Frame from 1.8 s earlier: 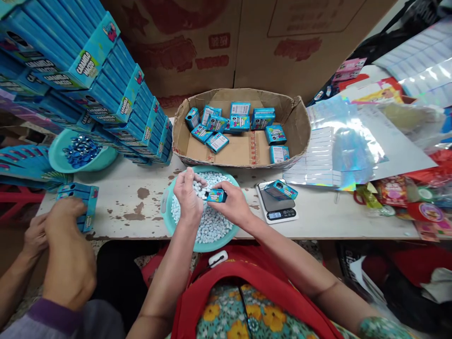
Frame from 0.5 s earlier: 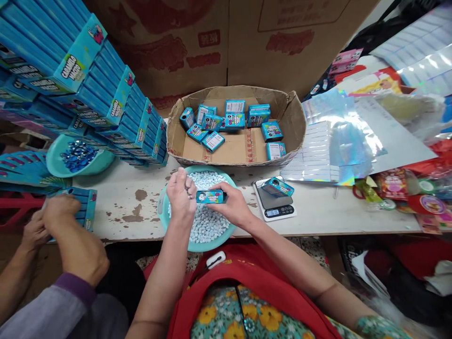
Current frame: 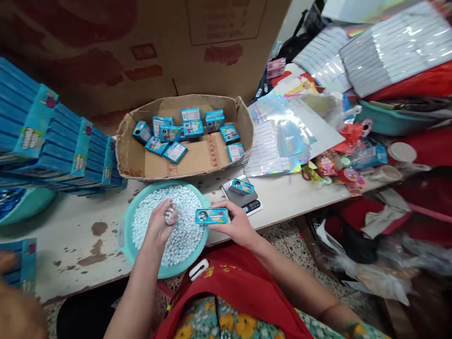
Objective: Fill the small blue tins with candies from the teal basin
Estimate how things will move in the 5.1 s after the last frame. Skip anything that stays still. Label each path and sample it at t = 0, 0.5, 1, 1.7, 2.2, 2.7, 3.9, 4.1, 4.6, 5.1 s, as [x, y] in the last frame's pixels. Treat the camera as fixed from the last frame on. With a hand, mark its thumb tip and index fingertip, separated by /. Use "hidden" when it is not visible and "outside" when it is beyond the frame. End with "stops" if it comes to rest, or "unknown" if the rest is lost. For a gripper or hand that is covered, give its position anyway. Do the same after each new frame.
small blue candy tin: [212, 217] [298, 196] [297, 194] [296, 198] [290, 199] [288, 198] [201, 225] [198, 222] [193, 216] [217, 215]
left hand: [176, 202]/[175, 203] [238, 181]/[241, 182] [241, 180]/[246, 180] [241, 182]/[244, 183] [184, 207]/[186, 206] [236, 192]/[241, 179] [181, 203]/[186, 206] [186, 209]/[185, 203] [177, 203]/[173, 199] [165, 203]/[169, 205]
right hand: [209, 227]/[213, 209] [293, 199]/[301, 192] [292, 196]/[300, 191] [293, 200]/[299, 193] [286, 201]/[294, 195] [285, 200]/[292, 193] [198, 226]/[202, 215] [196, 228]/[200, 216] [192, 228]/[197, 212] [219, 227]/[225, 211]

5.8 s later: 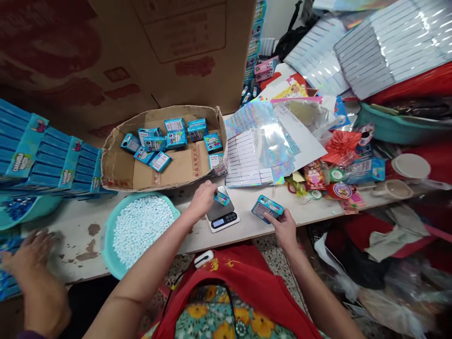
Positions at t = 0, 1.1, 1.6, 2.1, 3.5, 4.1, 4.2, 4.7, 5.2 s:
small blue candy tin: [268, 209] [266, 206] [266, 206] [266, 206] [266, 206] [266, 206] [266, 206] [260, 205] [216, 202]
small blue candy tin: [221, 199] [221, 199] [214, 196] [172, 218] [217, 200] [217, 200] [216, 201] [152, 205] [97, 219]
left hand: [212, 195]/[219, 195] [158, 210]/[157, 211] [124, 213]/[128, 220] [130, 202]/[139, 212] [196, 197]/[194, 189] [208, 196]/[208, 187] [216, 202]/[215, 187] [147, 212]/[142, 200] [96, 215]/[90, 220]
right hand: [266, 214]/[273, 209] [261, 229]/[273, 224] [209, 204]/[215, 195] [166, 226]/[167, 214] [282, 215]/[288, 209] [283, 216]/[286, 211] [280, 216]/[284, 210] [253, 209]/[264, 201] [208, 209]/[214, 197]

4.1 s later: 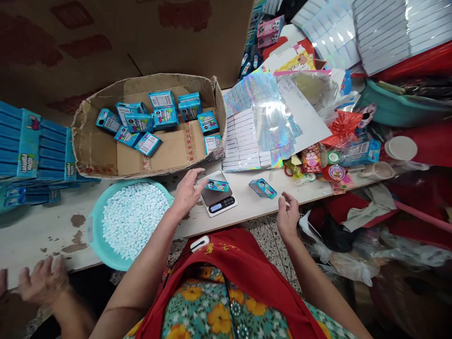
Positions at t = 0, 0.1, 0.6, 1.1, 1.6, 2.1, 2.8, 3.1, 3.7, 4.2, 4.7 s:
small blue candy tin: [263, 188] [263, 188] [258, 189] [213, 187] [213, 186] [213, 186] [174, 201] [155, 210] [143, 213] [139, 215] [143, 212]
small blue candy tin: [218, 186] [216, 187] [143, 194] [77, 210] [81, 211] stops
left hand: [208, 182]/[207, 172] [215, 187]/[213, 172] [138, 202]/[130, 189] [76, 206]/[69, 212] [151, 206]/[152, 201] [188, 190]/[191, 185] [128, 195]/[148, 190] [125, 204]/[133, 204] [110, 208]/[117, 209] [114, 214]/[115, 207] [114, 209]/[119, 204]
right hand: [283, 199]/[284, 193] [280, 199]/[283, 193] [253, 194]/[263, 185] [207, 195]/[212, 182] [243, 195]/[245, 189] [252, 196]/[254, 192] [164, 214]/[164, 198] [141, 225]/[142, 207] [130, 226]/[136, 211] [126, 223]/[134, 210] [139, 221]/[144, 207]

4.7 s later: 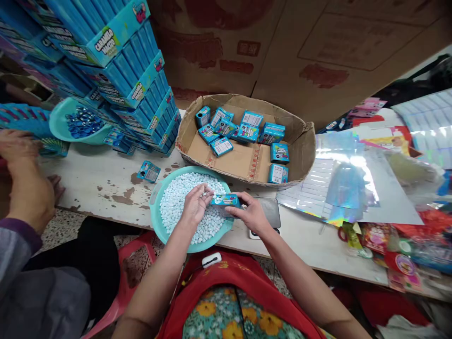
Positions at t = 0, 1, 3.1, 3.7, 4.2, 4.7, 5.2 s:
small blue candy tin: [225, 202] [280, 213] [140, 182] [138, 185] stops
small blue candy tin: [221, 146] [221, 146] [254, 209] [249, 205] [244, 219] [225, 201] [211, 204]
left hand: [206, 187]/[206, 184] [231, 163]/[229, 156] [150, 176]/[142, 177] [254, 216]/[241, 194] [186, 196]/[182, 188] [193, 187]/[193, 193] [185, 183]/[189, 191]
right hand: [227, 208]/[229, 198] [288, 224]/[296, 209] [263, 196]/[261, 193] [268, 207]/[262, 205] [242, 220]/[243, 211] [219, 213]/[223, 201] [206, 216]/[206, 204]

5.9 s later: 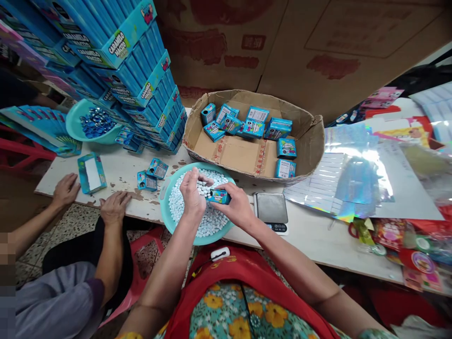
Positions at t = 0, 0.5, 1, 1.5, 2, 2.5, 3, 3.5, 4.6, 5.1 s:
small blue candy tin: [218, 197] [216, 192] [218, 191] [228, 195] [211, 196] [213, 192] [215, 192] [214, 194] [279, 203] [279, 203]
small blue candy tin: [285, 169] [285, 169] [285, 169] [285, 169] [285, 169] [285, 169] [285, 169] [285, 169] [292, 166] [302, 165]
left hand: [196, 168]/[201, 177] [199, 168]/[205, 176] [190, 165]/[198, 176] [213, 183]/[211, 185] [187, 174]/[190, 178] [192, 166]/[193, 170] [197, 165]/[200, 171] [201, 165]/[203, 171] [296, 166]/[292, 157] [293, 157]/[285, 151]
right hand: [213, 201]/[214, 190] [212, 197]/[213, 186] [215, 195]/[217, 183] [223, 198]/[226, 188] [207, 202]/[207, 190] [209, 198]/[210, 186] [212, 195]/[213, 184] [215, 194]/[215, 184] [302, 212]/[317, 200] [336, 185]/[343, 167]

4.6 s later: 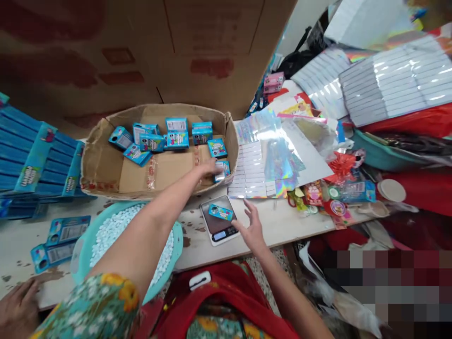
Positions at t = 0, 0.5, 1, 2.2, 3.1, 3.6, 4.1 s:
small blue candy tin: [222, 170] [205, 181] [197, 212] [121, 252] [120, 250] [135, 240] [127, 257]
left hand: [223, 170]/[219, 162] [187, 180]/[179, 175] [135, 215]/[133, 217] [40, 257]/[54, 258] [32, 257]/[53, 249] [136, 228]/[137, 230] [51, 262]/[66, 260]
right hand: [233, 220]/[244, 201] [224, 202]/[232, 176] [191, 211]/[196, 197] [106, 268]/[104, 252] [104, 266]/[104, 249] [119, 257]/[126, 239] [112, 274]/[113, 258]

